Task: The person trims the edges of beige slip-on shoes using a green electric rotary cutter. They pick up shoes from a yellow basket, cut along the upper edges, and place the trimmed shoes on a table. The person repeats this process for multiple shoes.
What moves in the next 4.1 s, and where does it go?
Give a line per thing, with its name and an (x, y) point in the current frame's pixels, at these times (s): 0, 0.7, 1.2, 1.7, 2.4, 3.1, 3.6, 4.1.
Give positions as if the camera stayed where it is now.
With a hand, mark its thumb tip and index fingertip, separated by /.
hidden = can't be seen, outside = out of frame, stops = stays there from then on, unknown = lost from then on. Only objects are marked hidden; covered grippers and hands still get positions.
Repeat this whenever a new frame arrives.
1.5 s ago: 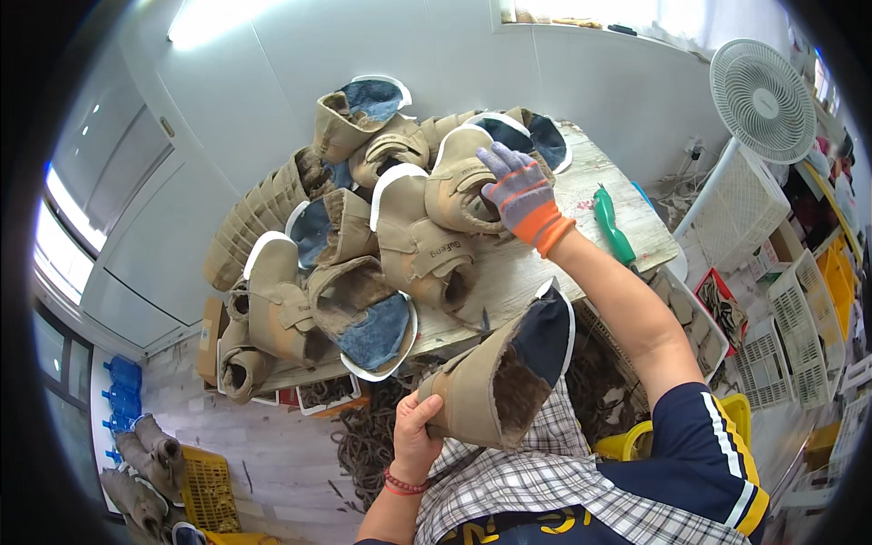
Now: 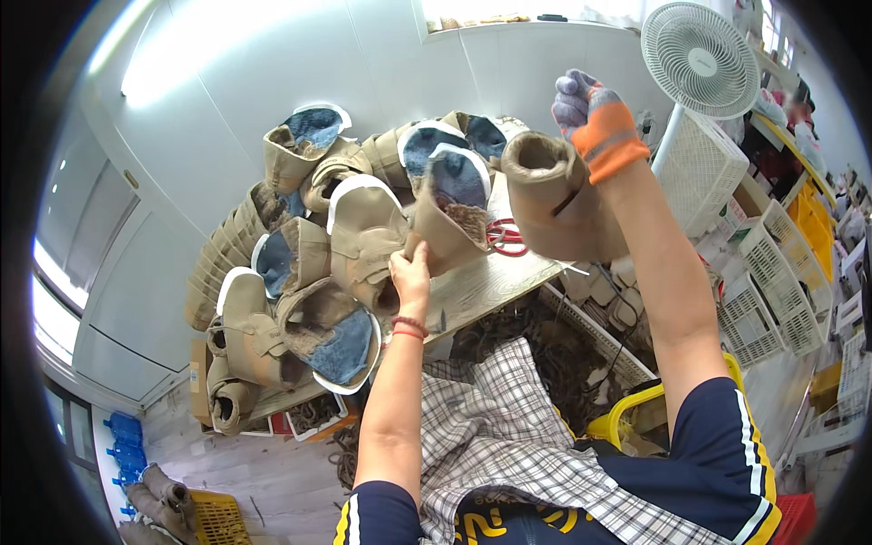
beige fur-lined shoe upper: (450, 211) (479, 219) stops
beige fur-lined shoe upper: (561, 198) (530, 299) (543, 339) (548, 354) (545, 352) (365, 170) (301, 155) (395, 186)
left hand: (426, 245)/(409, 247) (548, 354)/(503, 288) (516, 317)/(511, 296) (474, 358)/(480, 352) (484, 349)/(490, 343) (407, 221)/(412, 186) (324, 197)/(343, 178) (448, 255)/(462, 235)
right hand: (574, 83)/(573, 79) (566, 206)/(556, 209) (588, 254)/(619, 242) (537, 373)/(557, 370) (560, 352)/(564, 349) (664, 424)/(670, 409) (676, 525)/(661, 535) (655, 510)/(653, 514)

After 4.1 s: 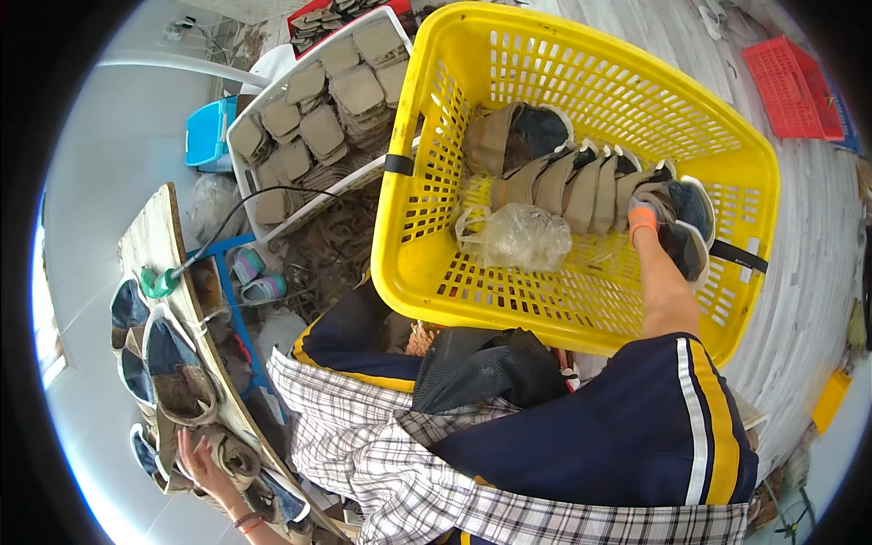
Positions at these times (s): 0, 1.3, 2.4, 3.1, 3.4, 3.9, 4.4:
stack of beige shoe uppers: (670, 218) (559, 211) (342, 454) stops
beige fur-lined shoe upper: hidden (462, 252) (321, 544) (301, 544) (292, 538) outside outside
green electric rotary cutter: (158, 282) (158, 282) (158, 282) (159, 220) (136, 407) (244, 523) (264, 531)
left hand: (197, 447)/(183, 430) (404, 375)/(378, 334) outside outside stops
right hand: (632, 200)/(637, 201) (512, 249)/(510, 197) (176, 385)/(188, 373) (166, 216)/(172, 204) (150, 410)/(157, 372) (260, 511)/(215, 521) (282, 521)/(237, 531)

